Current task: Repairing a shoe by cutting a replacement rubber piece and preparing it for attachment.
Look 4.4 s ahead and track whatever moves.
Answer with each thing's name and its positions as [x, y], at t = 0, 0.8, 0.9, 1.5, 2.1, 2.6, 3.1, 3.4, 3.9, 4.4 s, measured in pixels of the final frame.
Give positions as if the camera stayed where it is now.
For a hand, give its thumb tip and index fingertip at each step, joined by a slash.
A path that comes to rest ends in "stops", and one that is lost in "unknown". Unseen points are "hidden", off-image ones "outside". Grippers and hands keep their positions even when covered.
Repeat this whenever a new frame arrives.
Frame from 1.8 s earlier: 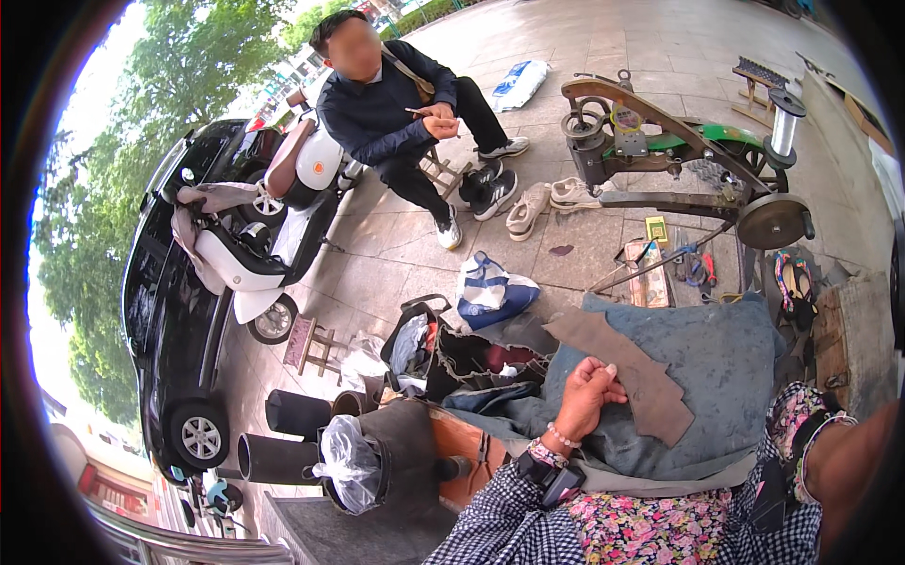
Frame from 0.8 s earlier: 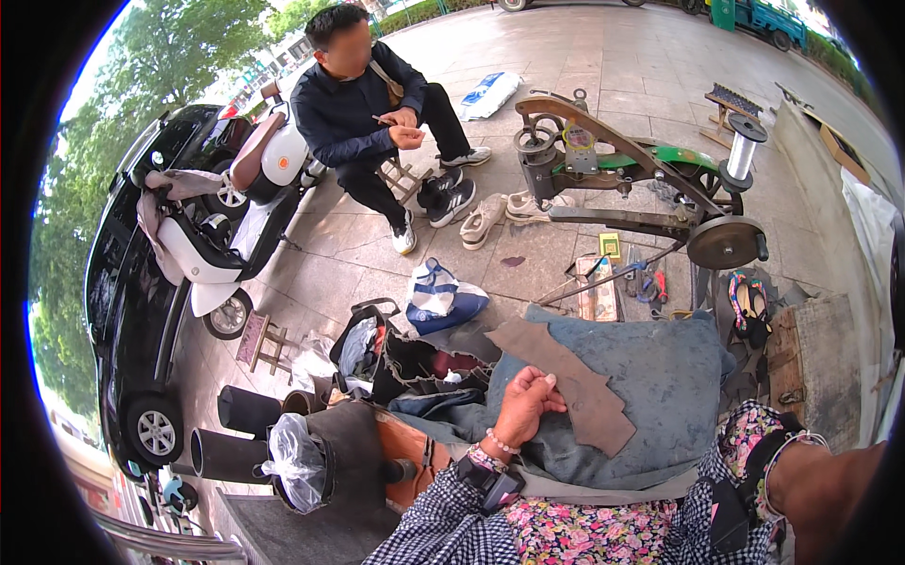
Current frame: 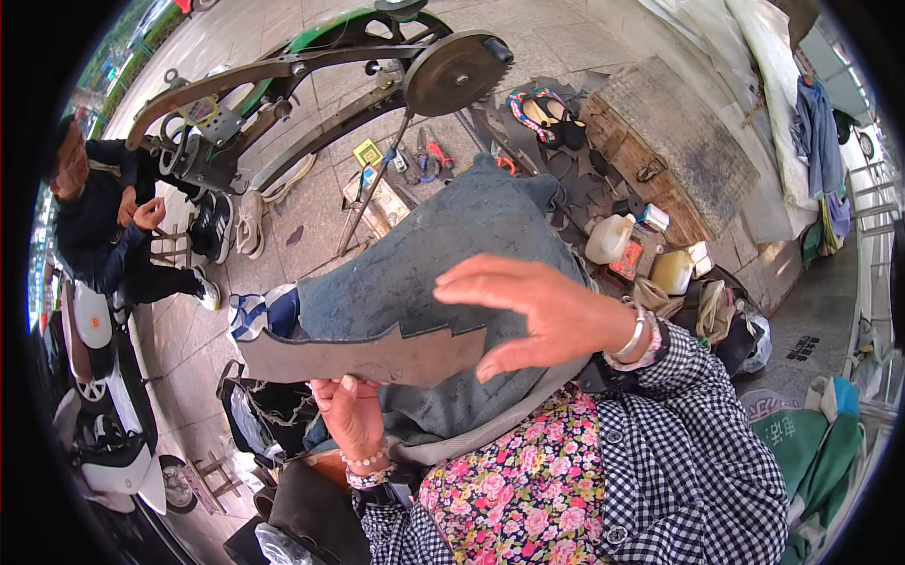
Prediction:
brown leather-like sheet: [371, 357] [623, 140] [656, 167] [632, 200] [512, 208] [520, 205] [516, 209] [515, 214] [598, 186] [678, 130]
left hand: [351, 380]/[330, 364] [336, 360]/[301, 336] [346, 355]/[313, 333] [378, 349]/[338, 328] [382, 347]/[338, 329] [380, 348]/[337, 330] [381, 347]/[339, 330] [383, 353]/[342, 336] [363, 359]/[325, 339] [362, 366]/[325, 345]
right hand: [479, 358]/[456, 305] [621, 249]/[625, 250] [657, 226]/[654, 218] [645, 228]/[642, 224] [536, 251]/[513, 219] [546, 241]/[528, 210] [546, 237]/[527, 213] [546, 243]/[529, 221] [618, 195]/[609, 181] [647, 161]/[646, 167]

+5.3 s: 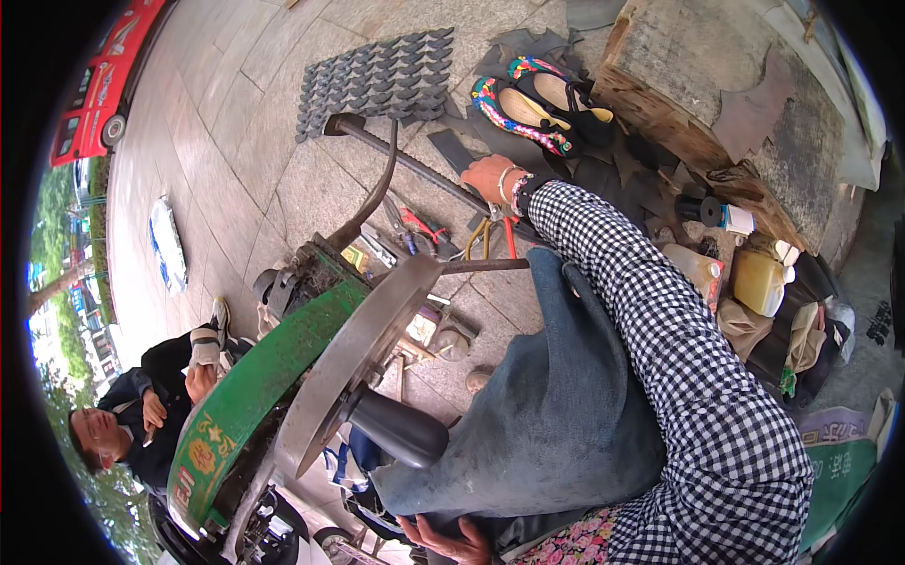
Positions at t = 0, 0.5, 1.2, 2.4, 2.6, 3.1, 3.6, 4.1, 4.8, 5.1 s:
long dark rubber strip: [452, 150] [452, 145] [443, 116] [699, 77] [717, 97] stops
large black-handled shears: [568, 226] [568, 226] [568, 226] [568, 226] [568, 226] [572, 205] [561, 201] [564, 209] stops
pair of colorful embroidered shoes: [540, 107] [540, 107] [540, 107] [540, 107] [540, 107] [540, 107] [540, 107] [540, 107] [535, 94] [521, 44]
left hand: [463, 518]/[416, 516] [452, 507]/[402, 504] [469, 523]/[420, 524] [469, 513]/[429, 514] [462, 519]/[424, 521] [468, 527]/[426, 528] [467, 529]/[419, 530] [472, 531]/[422, 534] stops
right hand: [485, 187]/[470, 182] [473, 183]/[461, 179] [481, 138]/[470, 131] [706, 91]/[699, 70] [644, 138]/[635, 125] [601, 213]/[599, 188] [571, 211]/[571, 194] [558, 169]/[562, 152] [569, 107]/[569, 101] [543, 19]/[549, 12]

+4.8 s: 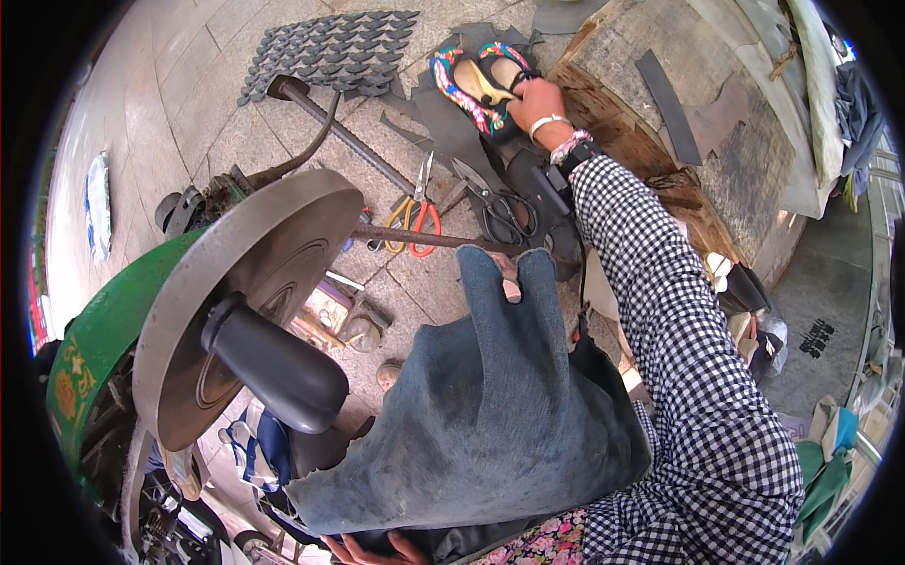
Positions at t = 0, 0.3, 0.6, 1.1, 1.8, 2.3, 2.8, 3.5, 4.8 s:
large black-handled shears: [493, 201] [493, 201] [493, 201] [487, 195] [451, 77] [464, 125] [464, 125] [464, 125] hidden
pair of colorful embroidered shoes: [484, 85] [483, 33] [479, 64] stops
small brown heel-shaped piece: hidden hidden hidden hidden [506, 219] [506, 219] [495, 215] [482, 162] hidden
right hand: [514, 103]/[515, 98] [511, 15]/[519, 10] [512, 60]/[514, 57] [504, 220]/[510, 194] [479, 88]/[458, 60] [471, 105]/[468, 78] [500, 221]/[502, 200] [503, 230]/[506, 214] [488, 512]/[449, 491]

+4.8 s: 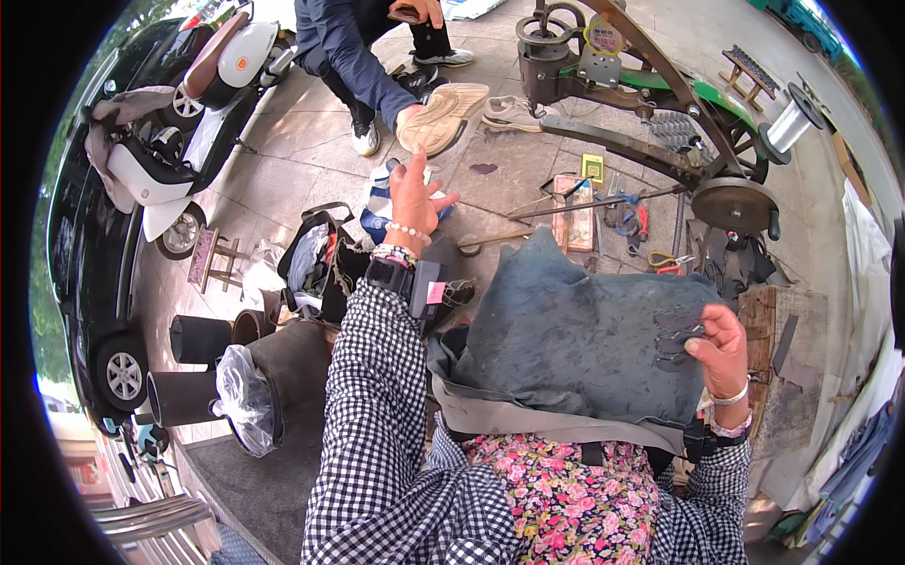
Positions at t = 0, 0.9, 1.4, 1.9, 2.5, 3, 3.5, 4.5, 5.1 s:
joined crescent rubber heel plates: [679, 339] [710, 322] [617, 314] [524, 311] [538, 303] [544, 305] [564, 295] [561, 282] [513, 290]
beige sneaker with tan sole: [441, 119] [571, 295] [611, 358] [611, 358] [604, 345] [606, 345] [615, 345] [623, 341] [613, 345]
left hand: [423, 150]/[411, 163] [460, 256]/[472, 216] [529, 285]/[536, 273] [511, 306]/[513, 291] [533, 298]/[540, 286] [538, 300]/[549, 287] [557, 289]/[564, 266] [524, 290]/[543, 277] [488, 306]/[490, 287]
right hand: [691, 344]/[700, 310] [723, 338]/[734, 298] [633, 320]/[636, 299] [606, 295]/[614, 239] [568, 315]/[571, 266] [573, 309]/[568, 277] [588, 297]/[584, 267] [596, 282]/[588, 249] [596, 336]/[604, 253]

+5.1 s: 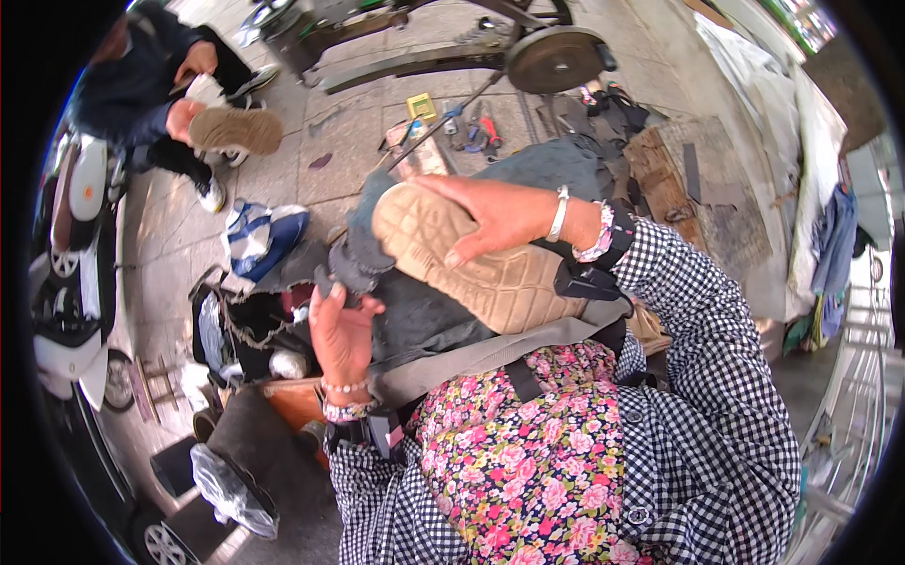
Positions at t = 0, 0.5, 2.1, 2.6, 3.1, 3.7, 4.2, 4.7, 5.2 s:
joined crescent rubber heel plates: [355, 264] [480, 293] [371, 229] [324, 262] [335, 278] [349, 280] [370, 248] [385, 253] [364, 219]
beige sneaker with tan sole: [474, 261] [480, 245] [751, 240] [737, 237] stops
orange and yellow scissors: hidden [544, 154] [544, 154] [544, 154] [544, 154] [513, 181] [573, 201] [645, 231] [544, 225]
left hand: [339, 291]/[334, 272] [457, 308]/[449, 280] [356, 239]/[360, 223] [318, 274]/[307, 248] [330, 293]/[313, 262] [346, 288]/[338, 276] [367, 268]/[366, 241] [382, 259]/[381, 229] [355, 226]/[360, 220]
right hand: [454, 262]/[420, 179] [517, 321]/[514, 308] [744, 254]/[759, 252] [723, 257]/[738, 250] [512, 196]/[506, 197] [511, 187]/[515, 184] [541, 203]/[538, 193] [643, 236]/[639, 209] [546, 271]/[512, 214]

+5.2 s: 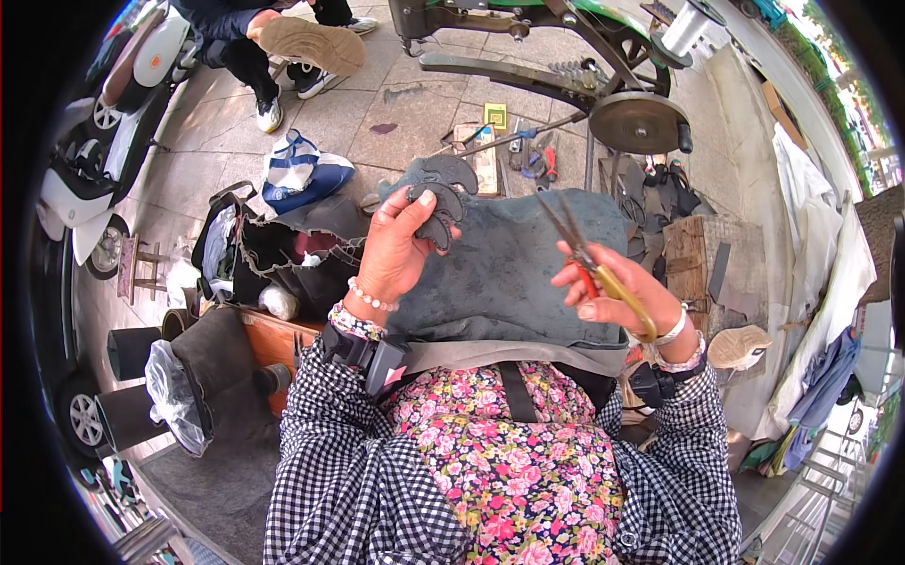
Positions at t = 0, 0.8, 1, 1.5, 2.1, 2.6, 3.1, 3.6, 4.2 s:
joined crescent rubber heel plates: [440, 195] [466, 223] [462, 223] [452, 207] [457, 240] [438, 260] [420, 274] [475, 209] hidden
orange and yellow scissors: [590, 266] [526, 259] [528, 257] [513, 268] [509, 274] [487, 281] [520, 265] [537, 268] [531, 262]
left hand: [429, 197]/[435, 194] [453, 227]/[458, 212] [459, 238]/[460, 209] [444, 218]/[451, 212] [455, 241]/[458, 238] [437, 254]/[443, 253] [419, 279]/[420, 269] [476, 219]/[474, 207] [430, 265]/[447, 249]
right hand: [582, 305]/[568, 245] [516, 285]/[508, 259] [521, 281]/[510, 257] [501, 298]/[499, 266] [494, 291]/[489, 267] [479, 293]/[470, 285] [531, 270]/[492, 272] [553, 260]/[517, 257] [541, 261]/[514, 256]

